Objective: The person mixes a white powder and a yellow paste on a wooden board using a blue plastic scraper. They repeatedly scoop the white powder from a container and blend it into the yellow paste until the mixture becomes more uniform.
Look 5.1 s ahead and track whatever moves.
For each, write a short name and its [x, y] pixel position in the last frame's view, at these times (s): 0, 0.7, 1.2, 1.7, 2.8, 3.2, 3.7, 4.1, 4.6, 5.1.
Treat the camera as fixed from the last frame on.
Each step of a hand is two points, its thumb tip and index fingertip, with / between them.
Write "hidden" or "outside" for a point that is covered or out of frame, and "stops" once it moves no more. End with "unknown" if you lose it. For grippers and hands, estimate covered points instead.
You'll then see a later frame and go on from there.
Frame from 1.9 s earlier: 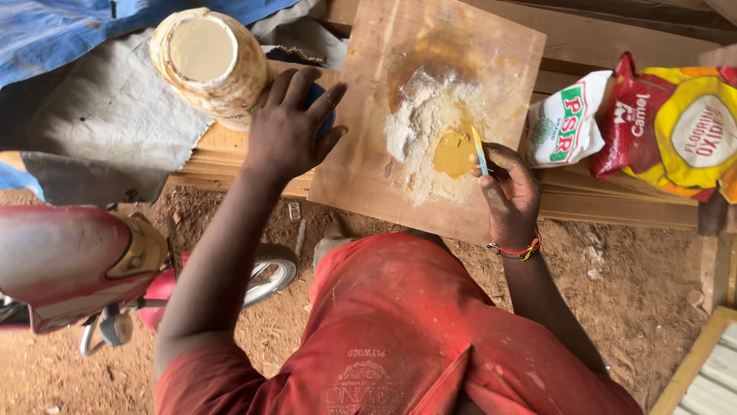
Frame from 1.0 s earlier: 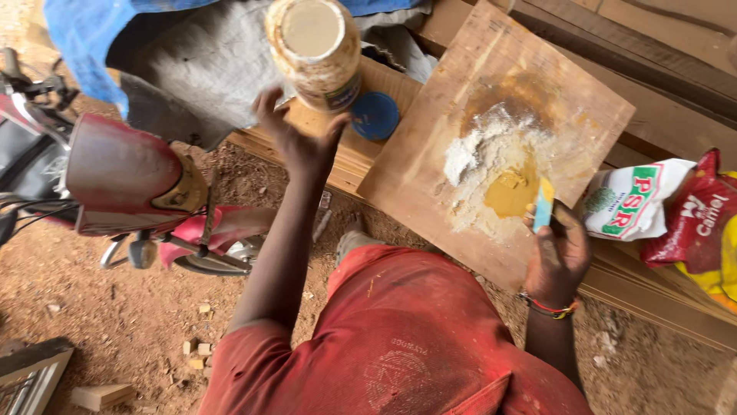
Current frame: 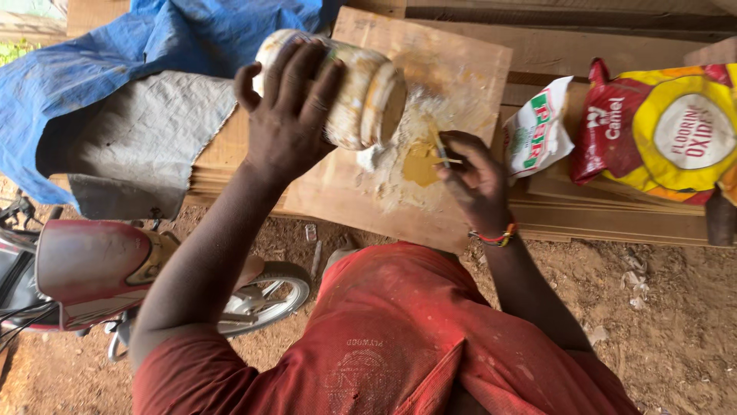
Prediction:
white plastic adhesive jar: [334, 92] [388, 99] [386, 103] [380, 111] [177, 134] [187, 139] [197, 149] [201, 153] [211, 155] [201, 159]
blue plastic scraper: [443, 153] [451, 147] [454, 151] [449, 158] [439, 161] [407, 132] [361, 130] [336, 124] [370, 144] [348, 151]
left hand: [345, 108]/[336, 62] [394, 117]/[432, 95] [394, 123]/[426, 98] [381, 134]/[411, 95] [229, 154]/[142, 156] [232, 156]/[151, 157] [237, 160]/[153, 160] [239, 167]/[154, 164] [247, 164]/[161, 165] [242, 167]/[158, 167]
right hand: [443, 170]/[447, 142] [451, 170]/[453, 144] [452, 169]/[455, 145] [446, 173]/[448, 149] [449, 180]/[442, 160] [405, 136]/[392, 125] [367, 136]/[366, 130] [340, 127]/[331, 119] [375, 145]/[368, 140] [358, 153]/[349, 148]

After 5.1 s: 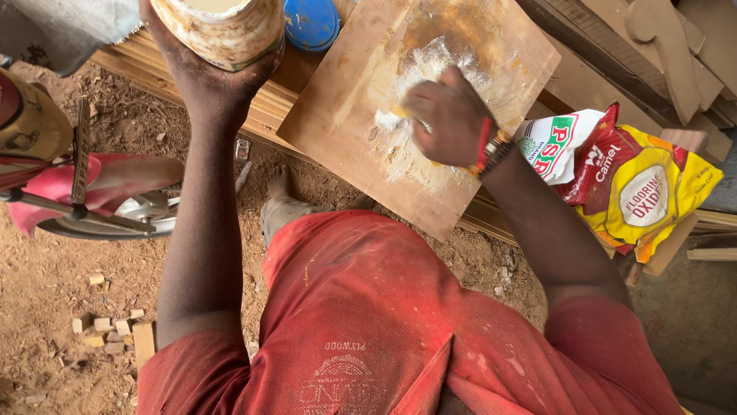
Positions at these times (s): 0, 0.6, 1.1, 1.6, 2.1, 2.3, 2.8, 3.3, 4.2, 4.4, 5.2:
white plastic adhesive jar: [219, 28] [226, 36] [226, 35] [221, 39] [216, 6] outside outside outside stops
blue plastic scraper: [408, 115] [394, 129] [387, 156] [456, 100] [465, 107] [472, 109] [450, 116] [508, 164] [554, 190] [570, 164] [543, 120]
left hand: [269, 66]/[149, 4] [276, 59]/[172, 2] [277, 56]/outside [266, 68]/[175, 16] [277, 66]/[162, 5] [282, 72]/[176, 16] [294, 62]/outside [560, 270]/[649, 276] outside outside [557, 258]/[586, 243]
right hand: [419, 123]/[410, 112] [411, 134]/[396, 123] [408, 165]/[390, 150] [458, 103]/[451, 100] [485, 119]/[461, 101] [486, 119]/[466, 99] [467, 127]/[443, 111] [515, 172]/[503, 152] [553, 195]/[553, 188] [574, 172]/[571, 169] [552, 118]/[547, 118]

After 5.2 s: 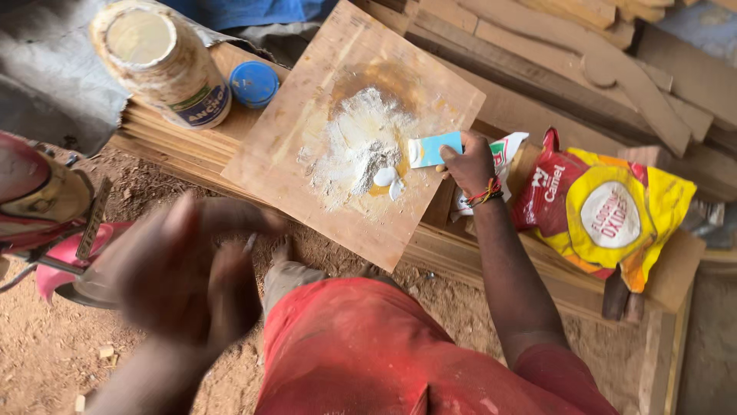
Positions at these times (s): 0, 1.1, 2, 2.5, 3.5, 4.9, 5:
blue plastic scraper: [435, 150] [387, 175] [420, 132] [387, 146] [384, 167] [388, 162] [390, 167]
left hand: [269, 220]/[248, 190] [279, 191]/[295, 208] [287, 190]/[298, 208] [293, 191]/[305, 200] [285, 189]/[300, 200] [283, 182]/[297, 190] [283, 181]/[295, 188]
right hand: [442, 146]/[439, 147] [394, 175]/[392, 175] [425, 126]/[425, 128] [393, 143]/[401, 146] [389, 168]/[390, 167] [393, 181]/[384, 157] [395, 183]/[386, 160]

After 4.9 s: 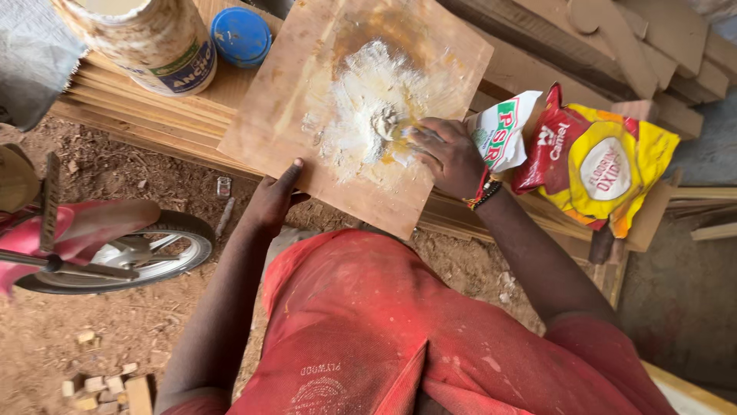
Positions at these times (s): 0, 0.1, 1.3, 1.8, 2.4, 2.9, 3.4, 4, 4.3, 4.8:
blue plastic scraper: [417, 138] [418, 143] [392, 131] [343, 106] [373, 98] [388, 132] [389, 108] [385, 120] [398, 125] [395, 132]
square wooden board: [358, 101] [358, 103] [341, 105] [340, 103] [329, 86] [330, 81] [354, 83] [363, 92] stops
left hand: [296, 162]/[307, 168] [296, 162]/[304, 165] [277, 156]/[293, 162] [276, 156]/[294, 158] [269, 147]/[291, 164] [268, 143]/[289, 157] [285, 150]/[301, 160] [289, 146]/[298, 150] stops
right hand: [421, 159]/[413, 133] [423, 161]/[414, 136] [414, 150]/[386, 136] [366, 109]/[344, 106] [387, 115]/[371, 102] [387, 127]/[390, 136] [393, 113]/[390, 101] [401, 140]/[389, 116] stops

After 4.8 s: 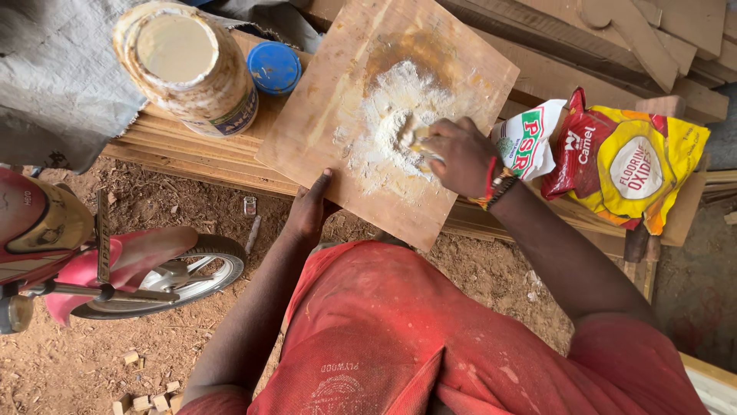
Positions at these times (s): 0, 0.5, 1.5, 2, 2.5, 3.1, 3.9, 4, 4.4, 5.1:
blue plastic scraper: [426, 150] [413, 142] [413, 135] [419, 145] [409, 129] [442, 161] [382, 126] [395, 134] [375, 141] [359, 173]
right hand: [430, 158]/[421, 139] [421, 155]/[415, 136] [414, 152]/[409, 131] [420, 160]/[417, 140] [414, 140]/[405, 122] [441, 179]/[436, 156] [394, 141]/[381, 127] [410, 145]/[399, 130] [407, 149]/[387, 141] [387, 173]/[363, 167]

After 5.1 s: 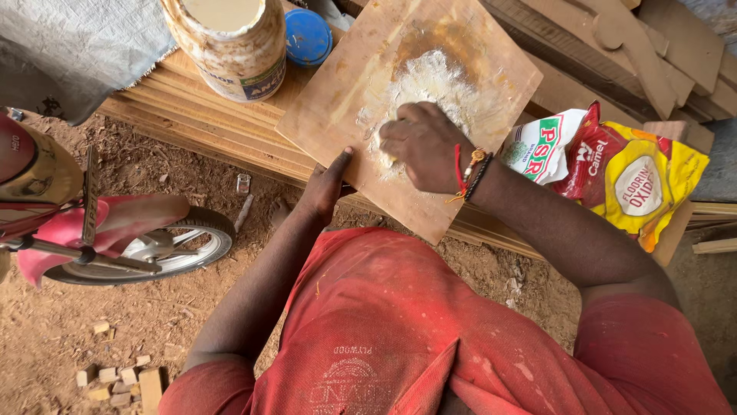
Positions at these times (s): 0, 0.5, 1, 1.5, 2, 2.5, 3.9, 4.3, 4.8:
blue plastic scraper: [387, 152] [426, 145] [474, 110] [473, 127] [482, 119] [460, 112] [433, 132] [441, 85] [439, 113]
square wooden board: [410, 104] [414, 105] [422, 110] [409, 95] [401, 91] [389, 88] [404, 96] [408, 103] [398, 99]
left hand: [346, 150]/[351, 151] [348, 151]/[354, 149] [354, 154]/[359, 154] [346, 149]/[349, 164] [342, 150]/[343, 164] [336, 146]/[339, 154] [346, 156]/[348, 161] stops
right hand: [415, 155]/[391, 147] [442, 156]/[419, 143] [486, 114]/[469, 109] [485, 140]/[467, 112] [497, 139]/[479, 123] [466, 126]/[455, 111] [436, 142]/[432, 135] [452, 89]/[440, 90] [443, 123]/[437, 113]

